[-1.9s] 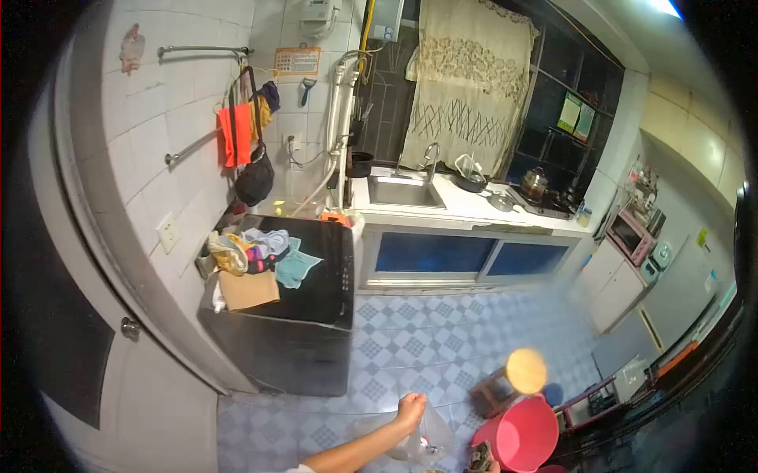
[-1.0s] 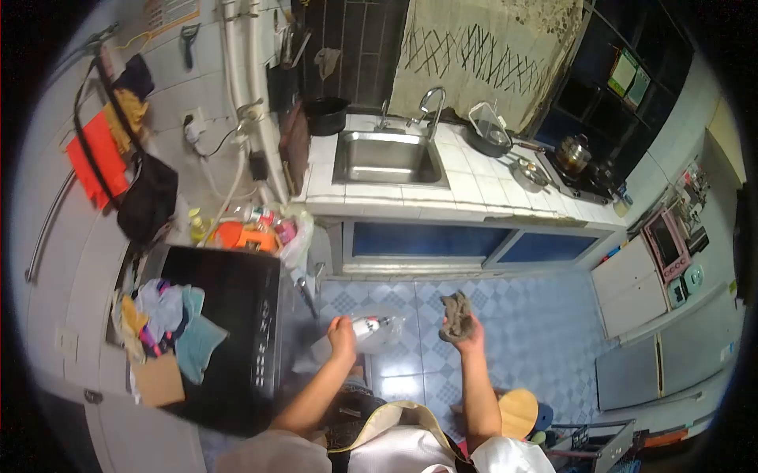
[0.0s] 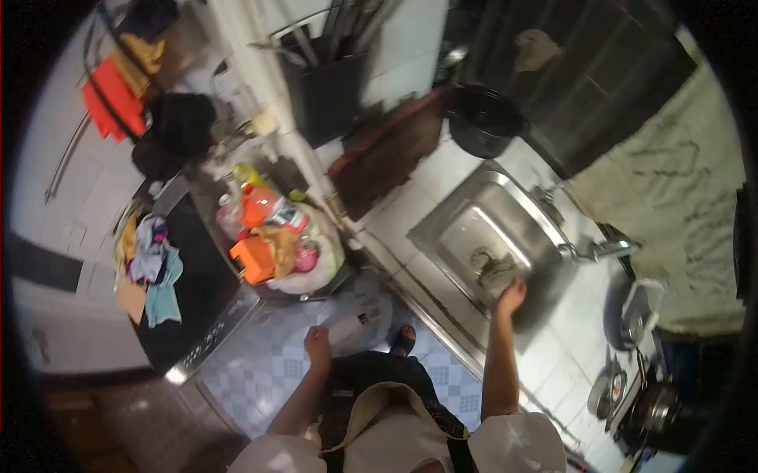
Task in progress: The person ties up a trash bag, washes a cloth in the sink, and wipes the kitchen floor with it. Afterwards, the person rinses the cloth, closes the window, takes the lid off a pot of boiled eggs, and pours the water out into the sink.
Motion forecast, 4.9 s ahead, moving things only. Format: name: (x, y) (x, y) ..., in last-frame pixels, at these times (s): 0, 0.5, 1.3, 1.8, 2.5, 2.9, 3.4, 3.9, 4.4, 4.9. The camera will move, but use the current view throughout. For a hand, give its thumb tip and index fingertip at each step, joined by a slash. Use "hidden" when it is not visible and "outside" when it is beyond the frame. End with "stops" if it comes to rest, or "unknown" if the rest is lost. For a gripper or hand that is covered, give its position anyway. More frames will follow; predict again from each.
clear plastic bag: (358, 325) (324, 333) (283, 334) (275, 327) (257, 327) (270, 322) (296, 316) (307, 329) (346, 323) (358, 345)
gray-brown cloth: (499, 276) (481, 271) (481, 271) (481, 271) (481, 271) (481, 271) (481, 271) (481, 271) (481, 271) hidden
brown paper bag with orange label: (263, 254) (259, 256) (268, 251) (304, 276) (353, 317) (359, 315) (312, 329) (289, 340) (335, 338) (356, 353)
left hand: (321, 328)/(324, 332) (304, 328)/(310, 333) (267, 323)/(271, 327) (260, 318)/(263, 320) (283, 331)/(286, 339) (284, 329)/(291, 332) (277, 318)/(282, 321) (268, 341)/(270, 349) (313, 340)/(314, 342) (332, 347)/(332, 349)
right hand: (512, 279)/(509, 276) (258, 269)/(250, 234) (263, 257)/(257, 242) (298, 292)/(302, 268) (365, 321)/(377, 309) (376, 323)/(382, 314) (297, 347)/(308, 330) (296, 355)/(295, 338) (344, 349)/(345, 338) (359, 363)/(363, 356)

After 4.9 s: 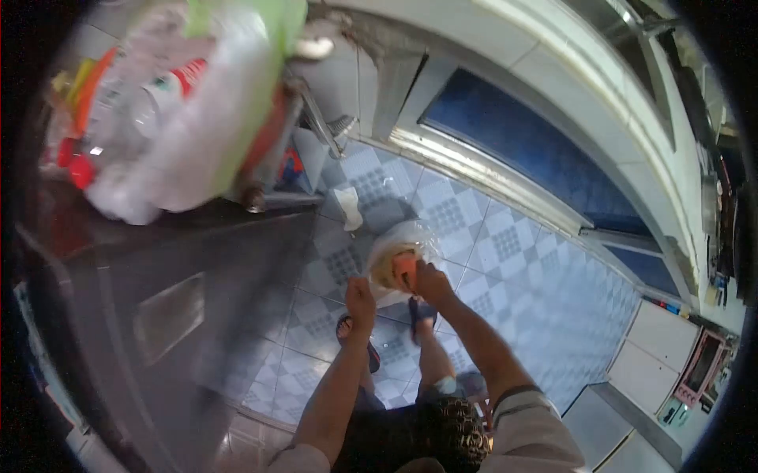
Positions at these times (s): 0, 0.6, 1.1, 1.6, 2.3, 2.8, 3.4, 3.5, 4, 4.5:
clear plastic bag: (403, 254) (378, 259) (393, 273) (376, 283) (382, 284) (374, 292) (389, 268) (399, 269) (404, 278) (399, 410)
brown paper bag with orange label: (399, 268) (371, 279) (380, 299) (378, 303) (382, 305) (365, 315) (380, 287) (383, 277) (385, 290) (351, 417)
white paper tissue: (348, 207) (348, 207) (348, 207) (348, 207) (339, 239) (360, 202) (454, 279) (440, 291) (427, 269) hidden
left hand: (363, 281)/(365, 285) (356, 295)/(355, 299) (351, 329)/(354, 329) (361, 340)/(356, 337) (360, 344)/(353, 335) (356, 336)/(352, 328) (359, 310)/(357, 314) (369, 310)/(366, 312) (383, 314)/(378, 312) outside/(396, 460)
right hand: (416, 283)/(417, 269) (374, 289)/(375, 286) (405, 291)/(397, 276) (364, 189)/(379, 178) (349, 233)/(343, 229) (361, 191)/(361, 187) (444, 265)/(442, 273) (422, 276)/(422, 289) (430, 281)/(436, 262) (476, 316)/(488, 295)

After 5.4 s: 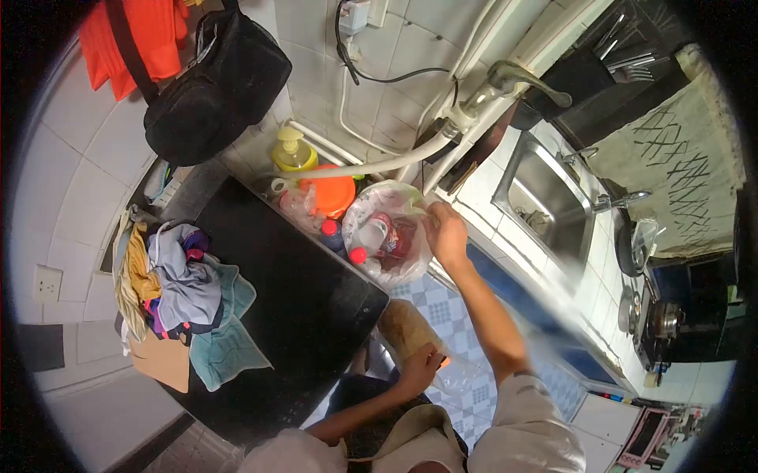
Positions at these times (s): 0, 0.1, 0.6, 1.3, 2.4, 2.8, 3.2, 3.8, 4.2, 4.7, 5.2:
clear plastic bag: (436, 357) (431, 356) (434, 344) (431, 344) (470, 357) (585, 337) (652, 289) (598, 252) (593, 256) (594, 257) (573, 254)
brown paper bag with orange label: (410, 331) (407, 331) (412, 325) (408, 323) (429, 336) (572, 325) (648, 282) (588, 232) (577, 246) (582, 244) (555, 253)
white trash bag with green rim, holding a bottle: (388, 233) (386, 233) (386, 241) (388, 235) (610, 221) (716, 284) hidden (700, 213) (684, 201) (617, 184) (571, 205)
left hand: (439, 356)/(434, 357) (438, 352)/(432, 354) (436, 346)/(431, 348) (433, 342)/(426, 346) (473, 337)/(467, 342) (591, 283)/(588, 289) (675, 224)/(674, 231) (596, 182)/(597, 190) (591, 189)/(590, 195) (602, 193)/(596, 173) (569, 204)/(569, 177)
right hand: (428, 219)/(432, 215) (411, 232)/(414, 229) (416, 239)/(410, 223) (394, 220)/(383, 207) (688, 206)/(686, 192) unknown

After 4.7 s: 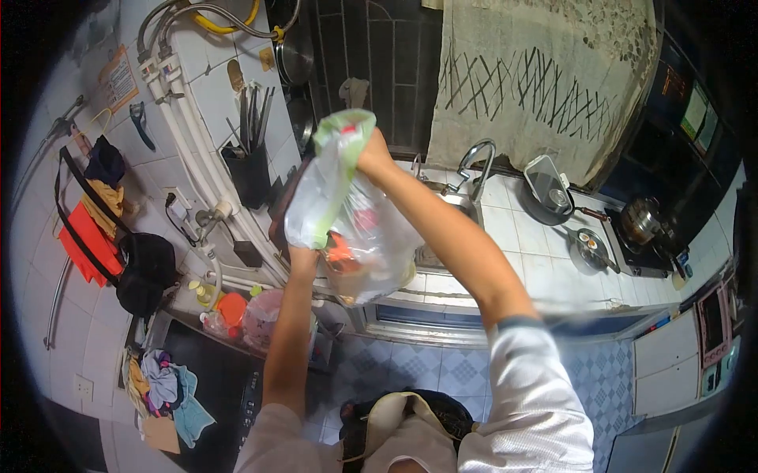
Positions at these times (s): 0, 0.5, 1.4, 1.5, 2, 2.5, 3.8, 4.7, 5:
clear plastic bag: (370, 260) (377, 267) (384, 259) (378, 262) (387, 262) (380, 258) (387, 250) (385, 255) (395, 256)
brown paper bag with orange label: (340, 260) (351, 278) hidden hidden hidden (329, 238) (353, 248) (349, 243) (361, 243)
white trash bag with green rim, holding a bottle: (341, 195) (352, 232) (342, 239) (337, 241) (371, 235) (405, 223) (393, 237) stops
left hand: (316, 217)/(314, 206) (330, 237)/(321, 219) (322, 246)/(305, 241) (333, 242)/(314, 234) (363, 239)/(354, 222) (396, 224)/(391, 202) (418, 270)/(412, 251) (330, 259)/(327, 253) (367, 241)/(363, 239)
right hand: (332, 139)/(336, 133) (336, 210)/(343, 194) (413, 223)/(413, 225) (410, 220)/(408, 223) (406, 222)/(411, 226) (414, 211)/(414, 210) (441, 212)/(435, 208) (424, 227)/(433, 225) (400, 233)/(407, 221)

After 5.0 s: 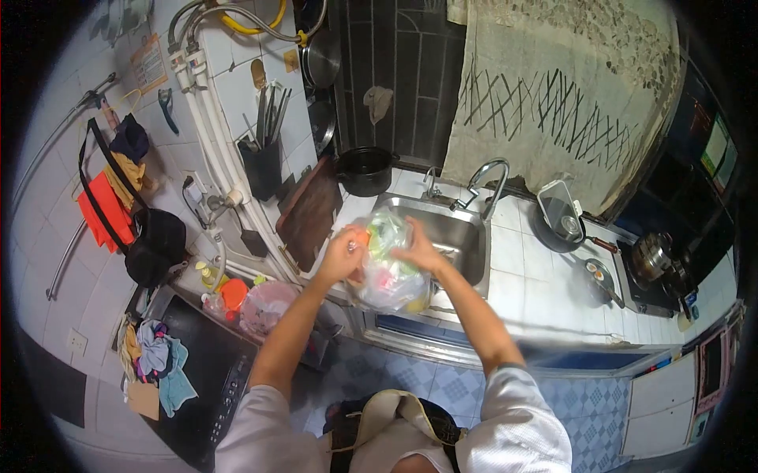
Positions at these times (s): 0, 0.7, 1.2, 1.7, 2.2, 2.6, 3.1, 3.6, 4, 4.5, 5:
clear plastic bag: (388, 263) (397, 273) (389, 269) (384, 270) (380, 264) (391, 272) (407, 272) (404, 274) (409, 279) (414, 267) (404, 274)
brown paper bag with orange label: (358, 246) hidden hidden hidden (361, 252) (374, 259) (384, 270) (386, 270) (388, 269) (395, 257) (393, 261)
white trash bag with green rim, holding a bottle: (388, 246) (412, 250) (401, 254) (400, 255) (395, 256) (410, 263) (418, 262) (415, 271) (419, 270) (424, 260) (413, 269)
left hand: (362, 244)/(359, 242) (388, 242)/(383, 233) (381, 247)/(383, 241) (375, 250)/(374, 245) (357, 232)/(360, 225) (393, 222)/(400, 233) (405, 224)/(407, 237) (406, 204)/(403, 218) (402, 212)/(401, 224) (412, 223)/(404, 214) (418, 237)/(389, 200)
right hand: (397, 241)/(406, 230) (392, 244)/(398, 249) (392, 240)/(392, 246) (378, 236)/(376, 247) (388, 231)/(392, 242) (398, 229)/(401, 236) (439, 227)/(440, 220) (410, 231)/(411, 226) (415, 232)/(417, 228) (423, 219)/(429, 221) (417, 230)/(413, 229)

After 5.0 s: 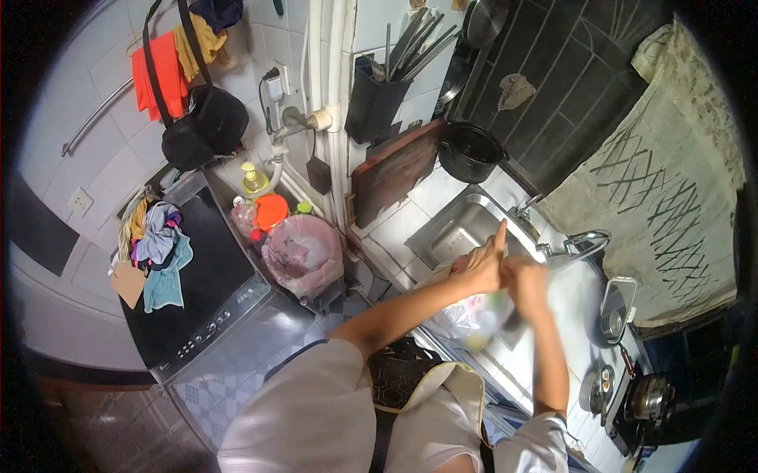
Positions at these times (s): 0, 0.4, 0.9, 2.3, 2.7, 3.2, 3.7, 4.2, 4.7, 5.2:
clear plastic bag: (471, 310) (477, 311) (474, 309) (488, 306) (488, 307) (495, 309) (497, 313) (494, 309) (493, 315) (489, 318)
white trash bag with green rim, holding a bottle: (483, 310) (488, 309) (486, 304) (502, 303) (500, 303) (504, 305) (502, 308) (499, 306) (497, 314) (492, 317)
left hand: (505, 278)/(501, 221) (502, 272)/(510, 233) (508, 268)/(508, 256) (505, 273)/(506, 271) (502, 274)/(503, 274) (500, 274)/(503, 272) (500, 268)/(500, 266) (498, 278)/(502, 274) (487, 281)/(485, 275) (504, 286)/(499, 291)
right hand: (512, 274)/(508, 270) (522, 268)/(524, 256) (510, 268)/(511, 269) (515, 265)/(510, 255) (511, 270)/(508, 262) (511, 271)/(509, 271) (513, 276)/(514, 277) (518, 268)/(519, 270) (509, 278)/(508, 279) (502, 282)/(500, 285)

